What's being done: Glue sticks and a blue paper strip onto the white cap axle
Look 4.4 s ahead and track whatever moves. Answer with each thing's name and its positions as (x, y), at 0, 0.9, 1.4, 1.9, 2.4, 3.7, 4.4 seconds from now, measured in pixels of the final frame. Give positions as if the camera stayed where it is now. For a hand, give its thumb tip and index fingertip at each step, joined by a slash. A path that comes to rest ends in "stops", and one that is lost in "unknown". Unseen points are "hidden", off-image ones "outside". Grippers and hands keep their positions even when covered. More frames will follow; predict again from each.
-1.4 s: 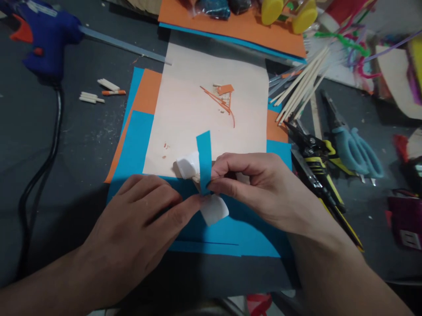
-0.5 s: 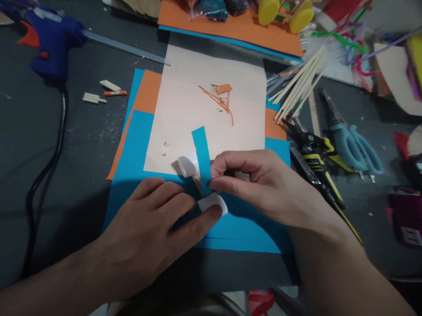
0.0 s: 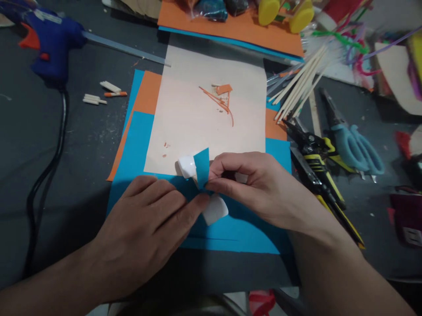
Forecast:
blue paper strip: (202, 168) (210, 176) (210, 180) (209, 180) (206, 184) (202, 186) (205, 188)
right hand: (203, 180)/(213, 191) (208, 177)/(209, 184) (212, 178)/(210, 185) (210, 175)/(212, 184) (212, 176)/(213, 185) (211, 183)/(218, 194) (211, 184)/(217, 196)

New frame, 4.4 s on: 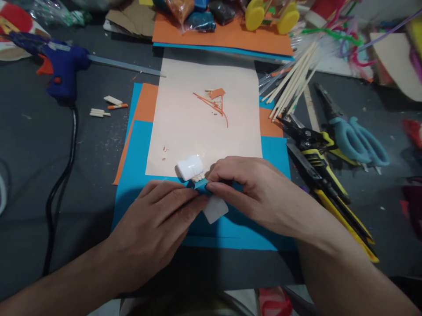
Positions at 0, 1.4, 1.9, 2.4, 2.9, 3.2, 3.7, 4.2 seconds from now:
white cap and stick axle assembly: (202, 186) (204, 188) (208, 191) (219, 193) (209, 183) stops
blue paper strip: (202, 187) (205, 189) (207, 197) (221, 194) (207, 201) (210, 191) (208, 195) (223, 213)
left hand: (191, 212)/(210, 200) (194, 218)/(212, 202) (180, 208)/(195, 190) (228, 207)/(213, 194) (218, 188)/(220, 175) (215, 184)/(219, 165) (209, 181)/(216, 174) (208, 178)/(211, 187)
right hand: (208, 182)/(215, 194) (210, 184)/(218, 197) (211, 191)/(220, 203) (221, 198)/(227, 209) (207, 186)/(212, 200) (206, 185)/(212, 198) (208, 184)/(219, 197) (207, 180)/(216, 192)

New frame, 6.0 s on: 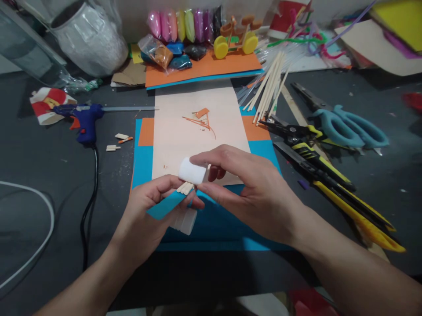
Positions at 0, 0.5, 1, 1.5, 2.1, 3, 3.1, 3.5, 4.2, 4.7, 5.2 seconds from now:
blue paper strip: (166, 205) (173, 210) (173, 209) (171, 207) (168, 203) (171, 203) (174, 203) (186, 210) (185, 216) (195, 218) (198, 224)
left hand: (198, 187)/(195, 197) (197, 195)/(197, 189) (194, 195)/(204, 189) (193, 191)/(205, 190) (193, 190)/(204, 191) (193, 193)/(198, 205) (193, 193)/(200, 202) (190, 188)/(200, 195) (192, 186)/(198, 190) stops
right hand: (201, 181)/(190, 166) (200, 187)/(192, 161) (199, 186)/(193, 162) (200, 186)/(191, 160) (198, 189)/(191, 160) (199, 192)/(196, 164) (201, 192)/(195, 164) (188, 201)/(186, 180) (194, 195)/(184, 202) (203, 194)/(192, 204) (204, 197)/(192, 206)

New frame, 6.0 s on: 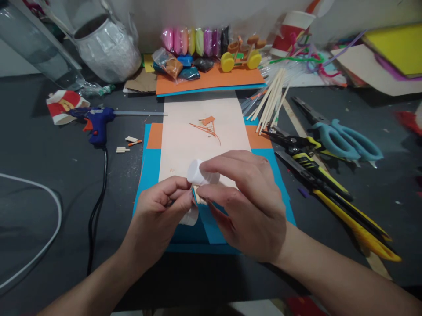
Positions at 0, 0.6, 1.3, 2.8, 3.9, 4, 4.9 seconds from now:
white cap and stick axle assembly: (196, 192) (197, 193) (201, 199) (198, 200) stops
blue paper strip: (211, 223) (215, 223) (220, 207) (201, 195) (202, 195) (203, 195) (207, 198)
left hand: (202, 191)/(199, 198) (198, 189)/(203, 190) (197, 186)/(198, 206) (205, 198)/(208, 204) (197, 196)/(197, 214) (201, 201)/(202, 212) (204, 203)/(204, 207)
right hand: (208, 192)/(202, 202) (211, 191)/(204, 202) (217, 193)/(204, 198) (206, 189)/(203, 194) (206, 189)/(205, 196) (207, 189)/(206, 196) (208, 190)/(202, 193)

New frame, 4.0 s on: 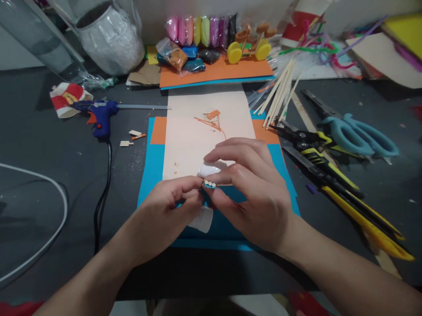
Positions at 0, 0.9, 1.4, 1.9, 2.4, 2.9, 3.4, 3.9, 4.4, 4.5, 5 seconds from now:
white cap and stick axle assembly: (206, 195) (204, 193) (205, 190) (205, 190) (206, 190) (206, 190) (195, 179) (177, 176) (186, 173) (187, 172) hidden
blue paper strip: (209, 189) (213, 192) (221, 204) (225, 208) (227, 209) (225, 208) (200, 200) (184, 177) (192, 171) (193, 169) hidden
light blue scissors: (347, 127) (347, 127) (347, 127) (347, 127) (347, 127) (347, 127) (347, 127) (347, 127) (347, 127) outside hidden
left hand: (207, 195)/(207, 206) (210, 198)/(209, 201) (211, 190)/(208, 203) (208, 192)/(207, 204) (206, 186)/(207, 202) (204, 185)/(200, 204) (199, 173)/(203, 172) (188, 163)/(192, 167) (202, 154)/(196, 159) (208, 150)/(203, 160) unknown
right hand: (214, 182)/(213, 189) (215, 184)/(208, 187) (218, 189)/(208, 192) (214, 190)/(208, 192) (222, 186)/(214, 197) (217, 190)/(208, 194) (270, 163)/(257, 147) unknown

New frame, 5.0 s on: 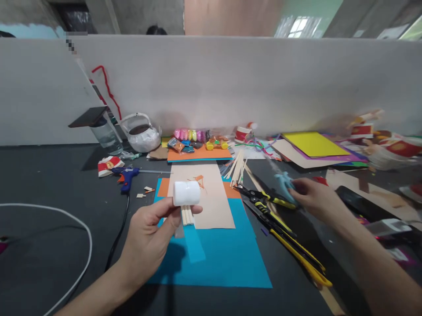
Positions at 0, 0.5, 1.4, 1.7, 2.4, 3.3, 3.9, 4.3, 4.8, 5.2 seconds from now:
white cap and stick axle assembly: (185, 209) (189, 199) (199, 204) (199, 205) (199, 204) (184, 188) (185, 193) (190, 195) (201, 206) (204, 220)
blue paper strip: (193, 242) (193, 239) (199, 246) (199, 247) (200, 243) (185, 189) (186, 195) (189, 196) (199, 198) (202, 209)
light blue scissors: (280, 182) (286, 257) (262, 247) (262, 244) (261, 244) (236, 212) (222, 209) (229, 204) stops
left hand: (185, 204)/(196, 202) (183, 195)/(195, 194) (190, 200)/(209, 202) (192, 202)/(209, 204) (193, 200)/(207, 205) (188, 181)/(194, 185) (190, 185)/(194, 188) (196, 190)/(200, 191) (199, 195)/(199, 177) (205, 202)/(209, 192)
right hand: (287, 187)/(287, 190) (312, 278)/(266, 255) (272, 271)/(265, 256) (270, 271)/(264, 254) (267, 257)/(273, 258) (243, 219)/(249, 222) (215, 220)/(214, 204) (193, 225)/(191, 207) (204, 233)/(206, 209) (214, 215)/(208, 212)

